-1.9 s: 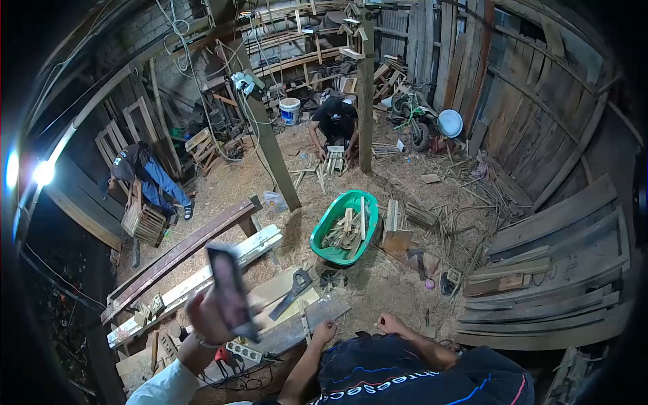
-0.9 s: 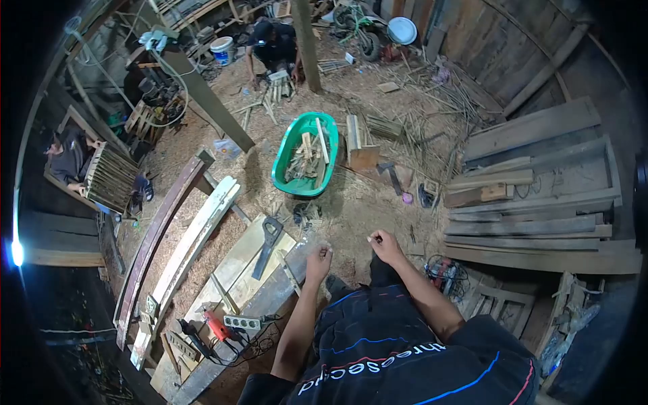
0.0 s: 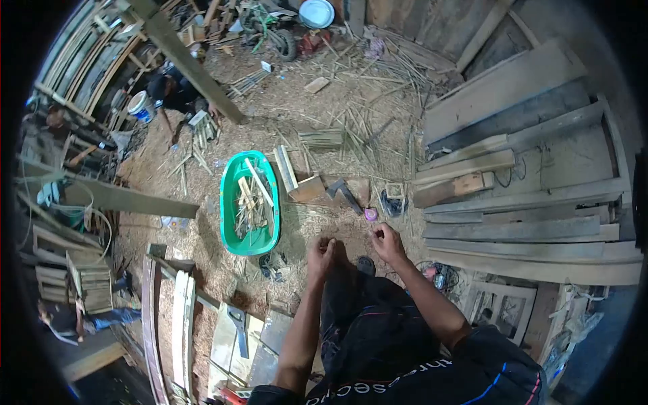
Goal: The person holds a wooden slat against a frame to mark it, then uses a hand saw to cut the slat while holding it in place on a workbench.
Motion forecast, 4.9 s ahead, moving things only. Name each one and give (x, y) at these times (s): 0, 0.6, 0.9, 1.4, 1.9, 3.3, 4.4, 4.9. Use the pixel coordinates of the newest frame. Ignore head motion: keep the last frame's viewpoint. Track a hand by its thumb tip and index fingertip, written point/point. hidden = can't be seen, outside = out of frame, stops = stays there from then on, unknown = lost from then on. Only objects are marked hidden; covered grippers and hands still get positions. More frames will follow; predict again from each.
long pale wooden slat: hidden hidden hidden hidden (405, 150) (382, 129) (336, 149) (305, 173)
left hand: (332, 241)/(331, 240) (343, 170)/(342, 170) (357, 159)/(356, 156) (376, 177)/(376, 175) (379, 164)/(379, 161) (381, 141)/(383, 139) (335, 150)/(336, 148) (295, 173)/(278, 173)
right hand: (372, 234)/(377, 231) (379, 177)/(382, 176) (392, 169)/(394, 169) (397, 182)/(400, 178) (401, 164)/(403, 160) (379, 161)/(379, 158) (334, 162)/(332, 161) (305, 177)/(305, 180)

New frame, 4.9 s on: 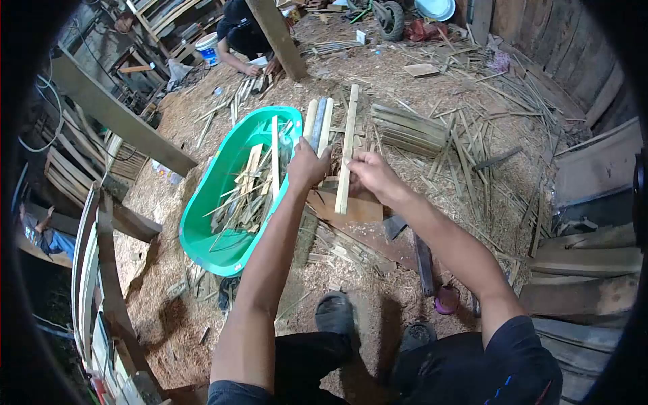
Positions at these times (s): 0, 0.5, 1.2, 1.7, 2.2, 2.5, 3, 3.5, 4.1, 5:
long pale wooden slat: (348, 148) (319, 197) (322, 214) (322, 205) (320, 202) (319, 195) (313, 191) (316, 194) stops
slatted wooden crate frame: (329, 162) (307, 177) (314, 188) (314, 184) stops
left hand: (330, 150)/(297, 138) (313, 192)/(281, 173) (323, 213)/(322, 190) (320, 206)/(312, 178) (323, 213)/(315, 186) (322, 215)/(315, 187) (325, 213)/(312, 183) (326, 214)/(313, 184) (325, 214)/(319, 185) (326, 211)/(320, 184)
right hand: (345, 161)/(342, 168) (321, 230)/(322, 228) (331, 255)/(329, 253) (330, 252)/(330, 249) (328, 249)/(328, 257) (327, 247)/(326, 259) (326, 246)/(330, 257) (327, 246)/(326, 261) (331, 243)/(326, 262) (335, 248)/(333, 254)

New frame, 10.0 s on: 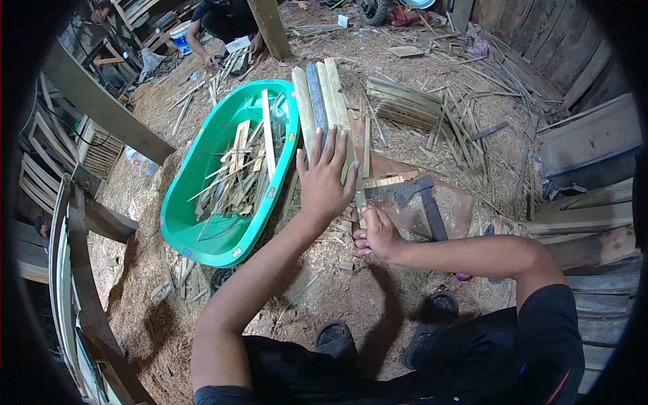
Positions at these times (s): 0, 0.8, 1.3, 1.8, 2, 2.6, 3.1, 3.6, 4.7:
long pale wooden slat: (349, 148) (350, 148) (349, 148) (348, 145) (370, 132) (379, 99) (359, 120) (399, 151) hidden
slatted wooden crate frame: (328, 143) (328, 143) (329, 143) (329, 141) (336, 138) (337, 126) stops
left hand: (354, 165)/(343, 132) (354, 164)/(343, 132) (354, 164)/(343, 132) (351, 157)/(338, 126) (345, 144)/(337, 117) (369, 138)/(366, 116) (407, 171)/(415, 158) (456, 172)/(454, 158) unknown
right hand: (363, 210)/(355, 220) (362, 210)/(355, 220) (361, 209)/(355, 220) (362, 205)/(355, 216) (378, 189)/(372, 201) (406, 153)/(404, 167) (417, 177)/(418, 178) (467, 180)/(465, 169) unknown

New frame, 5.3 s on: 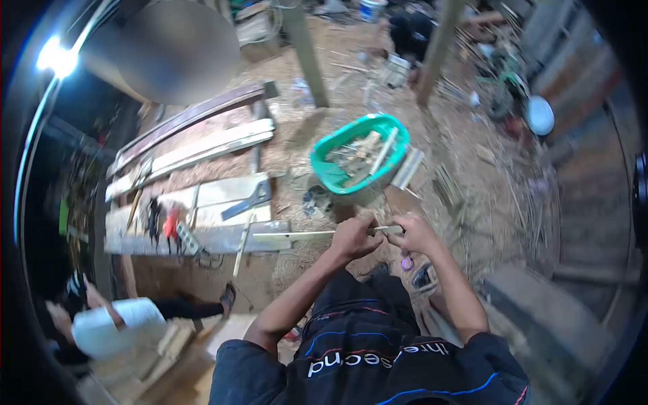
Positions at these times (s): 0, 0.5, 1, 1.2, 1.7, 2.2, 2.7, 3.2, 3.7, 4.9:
long pale wooden slat: (324, 234) (241, 290) (206, 276) (205, 268) (250, 258) (256, 242) (255, 242) (256, 239) (243, 229) (253, 214)
hand saw: (248, 202) (248, 202) (248, 202) (248, 202) (248, 202) (248, 202) (246, 204) (256, 181) (261, 184) (267, 193)
left hand: (378, 235)/(371, 227) (279, 267)/(272, 263) (233, 251)/(228, 245) (230, 240)/(227, 236) (250, 229)/(249, 233) (257, 221)/(254, 222) (256, 221)/(252, 224) (257, 216)/(255, 219) (243, 208)/(240, 211) (254, 196)/(247, 198)
right hand: (389, 236)/(390, 225) (287, 264)/(284, 252) (236, 249)/(233, 238) (231, 235)/(226, 226) (259, 197)/(256, 194) (266, 201)/(258, 194) (263, 202)/(259, 197) (268, 189)/(275, 192) (274, 189)/(281, 192) (282, 192)/(289, 192)

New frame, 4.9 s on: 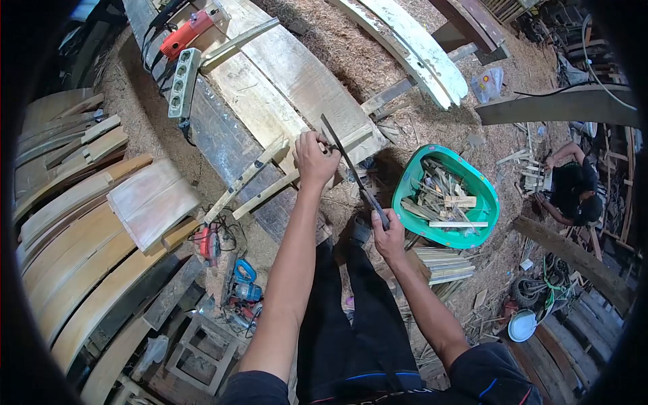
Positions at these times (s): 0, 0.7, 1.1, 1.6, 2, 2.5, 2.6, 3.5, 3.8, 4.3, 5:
long pale wooden slat: (302, 173) (301, 171) (301, 172) (302, 173) (311, 161) stops
hand saw: (353, 172) (357, 171) (353, 166) (356, 166) (379, 156) (365, 159) (362, 160) (361, 175) (355, 154) (359, 165) (364, 182)
left hand: (333, 150)/(320, 140) (332, 150)/(318, 139) (332, 149)/(319, 139) (333, 153)/(322, 142) (344, 147)/(343, 134) (341, 149)/(341, 139) (343, 150)/(341, 139) (326, 125)/(315, 105) stops
right hand: (374, 213)/(378, 219) (384, 209)/(391, 217) (376, 206)/(383, 213) (381, 207)/(383, 214) (398, 207)/(395, 213) (385, 207)/(380, 214) (381, 207)/(376, 215) (371, 217)/(371, 230) (366, 195)/(368, 209) (369, 204)/(369, 217) (372, 221)/(371, 234)

